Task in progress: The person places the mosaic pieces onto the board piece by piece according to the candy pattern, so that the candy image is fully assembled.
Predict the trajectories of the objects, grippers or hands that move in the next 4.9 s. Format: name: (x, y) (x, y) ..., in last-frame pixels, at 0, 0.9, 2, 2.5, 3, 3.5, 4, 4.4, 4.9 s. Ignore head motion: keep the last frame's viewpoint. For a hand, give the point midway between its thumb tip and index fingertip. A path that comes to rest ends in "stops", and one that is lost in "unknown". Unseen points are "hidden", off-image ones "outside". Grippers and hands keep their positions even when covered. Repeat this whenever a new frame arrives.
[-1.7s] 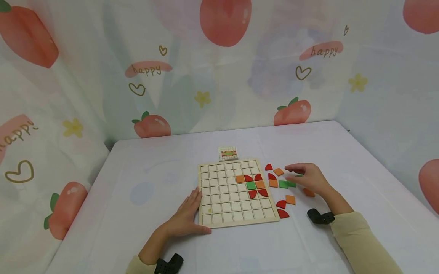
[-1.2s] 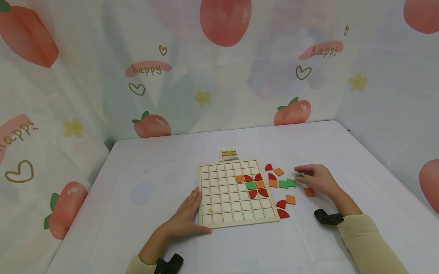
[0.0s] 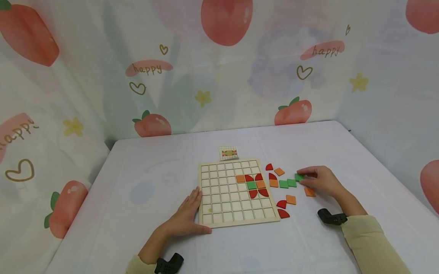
green square tile: (299, 177) (269, 169) (245, 174) (242, 179) (243, 184) stops
right hand: (305, 176) (276, 169) (252, 174) (248, 180) (248, 184) (248, 187) (248, 187) (248, 187) (252, 183)

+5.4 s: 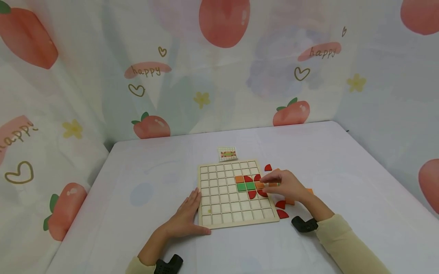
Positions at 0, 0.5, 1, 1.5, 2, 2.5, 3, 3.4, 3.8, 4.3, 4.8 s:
orange square tile: (310, 190) (310, 190) (310, 190) (310, 190) (308, 192) (304, 191) (287, 190) (270, 189) (261, 189) (251, 192) (243, 193)
right hand: (268, 185) (281, 186) (296, 186) (309, 189) (313, 193) (309, 190) (292, 189) (277, 189) (268, 189) (257, 192) (249, 193)

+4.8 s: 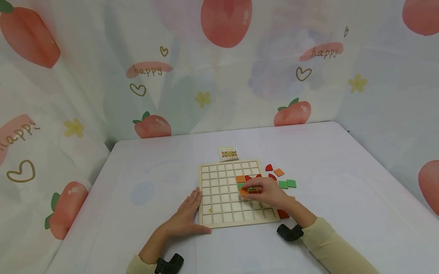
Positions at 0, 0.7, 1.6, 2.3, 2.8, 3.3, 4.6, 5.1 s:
orange square tile: (273, 184) (273, 184) (273, 184) (273, 184) (273, 184) (273, 184) (272, 182) (261, 177)
right hand: (250, 193) (249, 195) (250, 196) (262, 185) (275, 179) (279, 184) (279, 183) (269, 177)

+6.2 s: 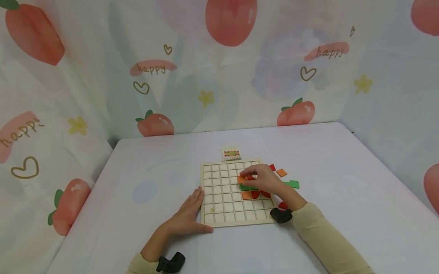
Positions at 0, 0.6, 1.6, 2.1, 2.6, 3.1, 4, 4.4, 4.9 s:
right hand: (248, 179) (240, 178) (240, 179) (240, 179) (240, 179) (259, 176) (289, 178) (296, 181) (301, 183)

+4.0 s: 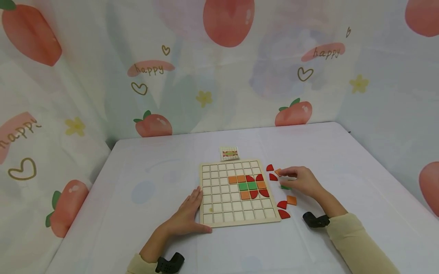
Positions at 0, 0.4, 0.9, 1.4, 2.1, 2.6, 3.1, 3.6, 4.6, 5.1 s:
green square tile: (293, 183) (293, 183) (292, 184) (290, 182) (264, 182) (251, 187) (240, 189) (234, 189) stops
right hand: (287, 177) (294, 180) (299, 183) (297, 181) (272, 182) (257, 188) (246, 189) (241, 189) stops

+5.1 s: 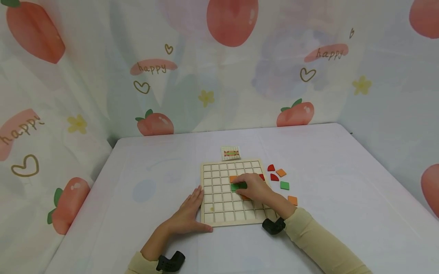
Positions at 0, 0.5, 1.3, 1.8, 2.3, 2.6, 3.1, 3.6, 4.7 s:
orange square tile: (293, 200) hidden hidden hidden (292, 200) (292, 201) (290, 197) (265, 190) (236, 193)
right hand: (241, 188) (254, 188) (277, 191) (289, 194) (297, 201) (299, 202) (296, 197) (274, 190) (244, 195)

